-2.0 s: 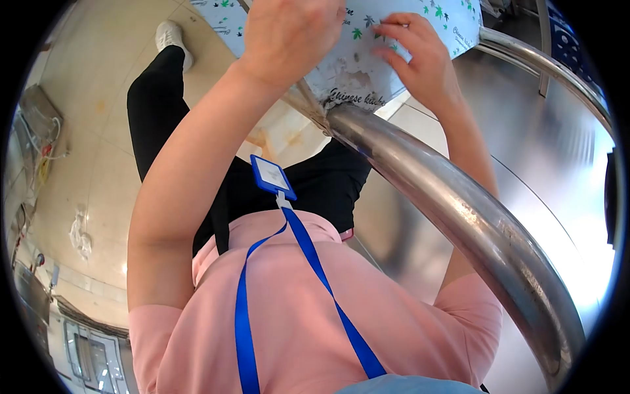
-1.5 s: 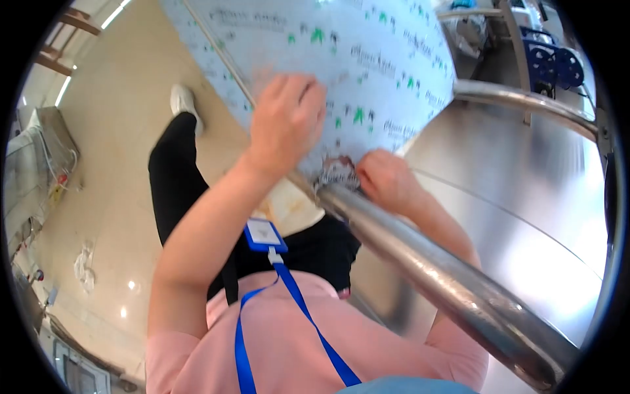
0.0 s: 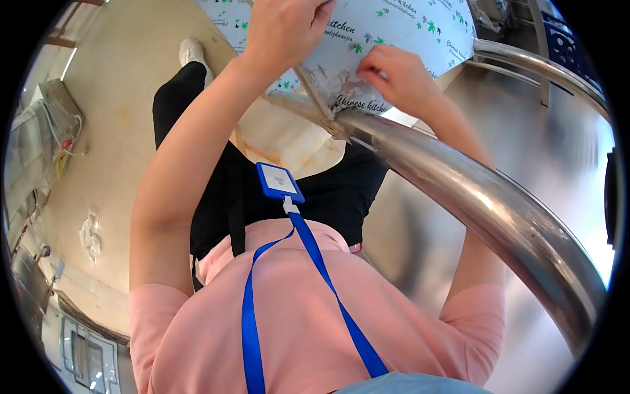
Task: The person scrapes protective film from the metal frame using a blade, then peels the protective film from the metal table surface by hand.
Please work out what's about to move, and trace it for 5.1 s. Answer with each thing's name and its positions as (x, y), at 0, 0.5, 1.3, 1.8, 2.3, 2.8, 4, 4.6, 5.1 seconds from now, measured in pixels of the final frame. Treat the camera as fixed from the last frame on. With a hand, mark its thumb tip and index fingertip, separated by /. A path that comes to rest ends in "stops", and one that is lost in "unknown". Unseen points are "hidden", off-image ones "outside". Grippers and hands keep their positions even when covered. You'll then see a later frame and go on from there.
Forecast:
small thin metal blade: hidden hidden (298, 50) (291, 77) (309, 102) hidden hidden hidden hidden
crumpled scrap of protective film: hidden hidden hidden hidden hidden hidden (367, 104) (391, 89) (384, 69)
left hand: (325, 2)/outside outside (296, 58)/(296, 47) (288, 84)/(287, 75) (301, 108)/(308, 98) (297, 22)/(303, 14) outside stops
right hand: (369, 69)/(368, 62) (373, 79)/(373, 77) (352, 101)/(346, 98) (362, 100)/(359, 99) (354, 104)/(342, 99) (357, 100)/(352, 98) (378, 105)/(373, 99) (396, 91)/(392, 85) (393, 18)/(393, 11)

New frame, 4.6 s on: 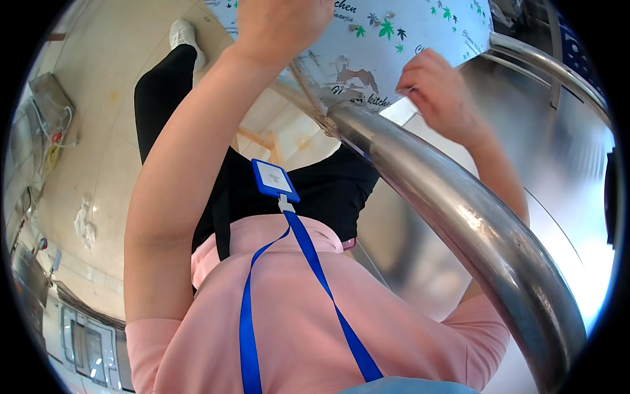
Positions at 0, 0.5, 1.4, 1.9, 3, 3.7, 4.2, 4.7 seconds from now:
crumpled scrap of protective film: (406, 91) (399, 66) (383, 18) stops
right hand: (408, 89)/(404, 82) (412, 3)/outside (369, 102)/(368, 94) (373, 105)/(376, 100) (369, 108)/(375, 104) (371, 105)/(374, 100) (381, 115)/(380, 108) (375, 112)/(378, 106)

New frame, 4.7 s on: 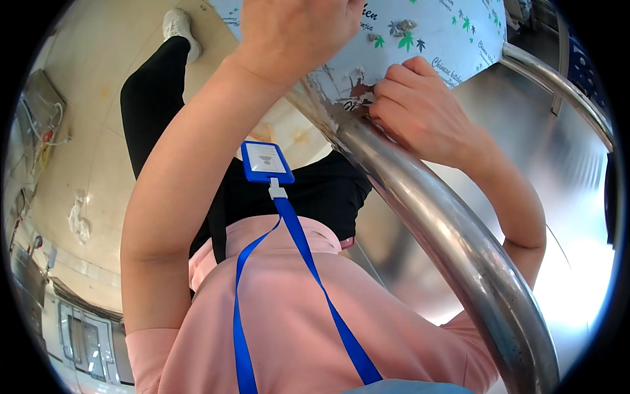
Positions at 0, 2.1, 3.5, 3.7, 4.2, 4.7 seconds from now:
left hand: outside (322, 39)/(326, 28) (323, 37)/(323, 40) (317, 40)/(317, 43) (319, 39)/(311, 38) (313, 41)/(304, 34)
right hand: (384, 118)/(388, 113) outside (323, 66)/(320, 64) (325, 69)/(322, 67) (321, 71)/(318, 66) (328, 77)/(325, 73)

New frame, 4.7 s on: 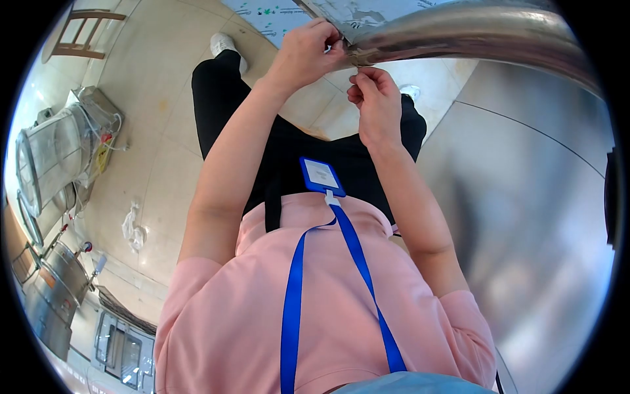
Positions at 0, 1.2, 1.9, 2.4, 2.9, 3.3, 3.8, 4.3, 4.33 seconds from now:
small thin metal blade: (357, 69) (341, 64) (344, 56) hidden hidden hidden hidden hidden hidden
left hand: (341, 43)/(334, 39) (334, 64)/(332, 59) (327, 55)/(322, 54) (340, 54)/(333, 48) (338, 53)/(330, 48) (343, 62)/(338, 59) (344, 65)/(344, 60) outside outside
right hand: (361, 74)/(359, 71) (351, 61)/(336, 63) (347, 57)/(343, 66) (339, 78)/(338, 75) (424, 31)/(422, 27) (385, 79)/(381, 76) (351, 74)/(338, 74) (370, 18)/(363, 9) (364, 25)/(355, 15)

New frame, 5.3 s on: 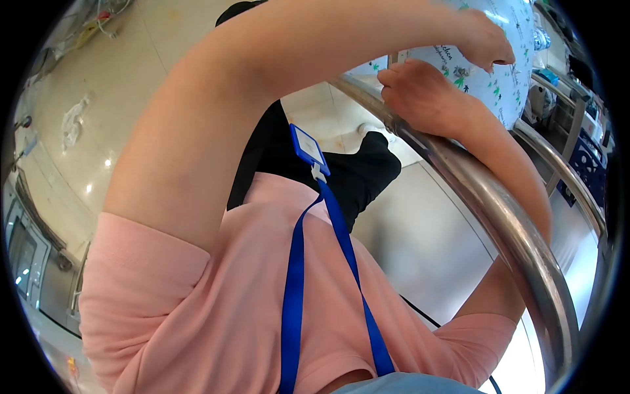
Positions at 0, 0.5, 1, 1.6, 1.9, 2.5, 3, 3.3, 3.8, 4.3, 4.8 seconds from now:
small thin metal blade: hidden (455, 60) (458, 92) (458, 98) (426, 104) (365, 119) (360, 116) (361, 118) hidden hidden hidden
left hand: (492, 64)/(492, 60) (395, 81)/(383, 70) (395, 107)/(389, 96) (392, 107)/(389, 97) (393, 100)/(390, 93) (397, 102)/(396, 91) (374, 76)/(370, 72) (396, 96)/(396, 86) (481, 106)/(474, 100) (494, 81)/(502, 86) (434, 60)/(432, 50)
right hand: (404, 103)/(407, 102) (456, 69)/(455, 61) (456, 98)/(457, 91) (453, 106)/(458, 100) (398, 130)/(397, 128) (377, 114)/(371, 104) (372, 111)/(368, 104) (374, 113)/(368, 104) (489, 178)/(496, 175) (509, 76)/(505, 67) (484, 71)/(502, 59)

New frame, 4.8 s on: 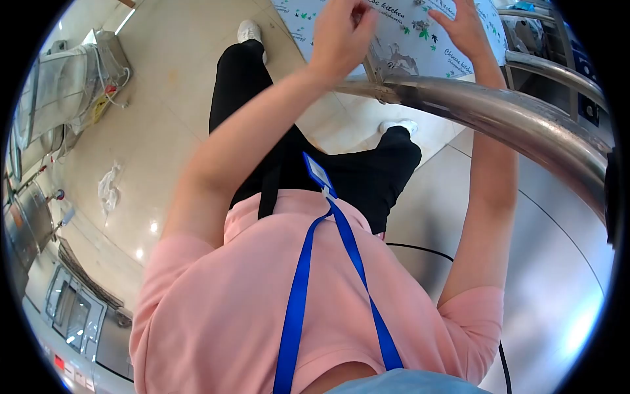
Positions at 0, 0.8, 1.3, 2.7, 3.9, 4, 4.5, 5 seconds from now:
left hand: (378, 17)/(374, 10) (370, 66)/(367, 65) (374, 66)/(367, 65) outside/(411, 1) (374, 76)/(370, 73) (373, 74)/(370, 72) (374, 75)/(373, 74) (372, 70)/(370, 67)
right hand: (439, 9)/outside (440, 42)/(450, 34) (440, 41)/(450, 33) (436, 14)/(441, 1) (431, 38)/(439, 30) (434, 40)/(441, 30) (439, 45)/(445, 35) (437, 43)/(443, 35)

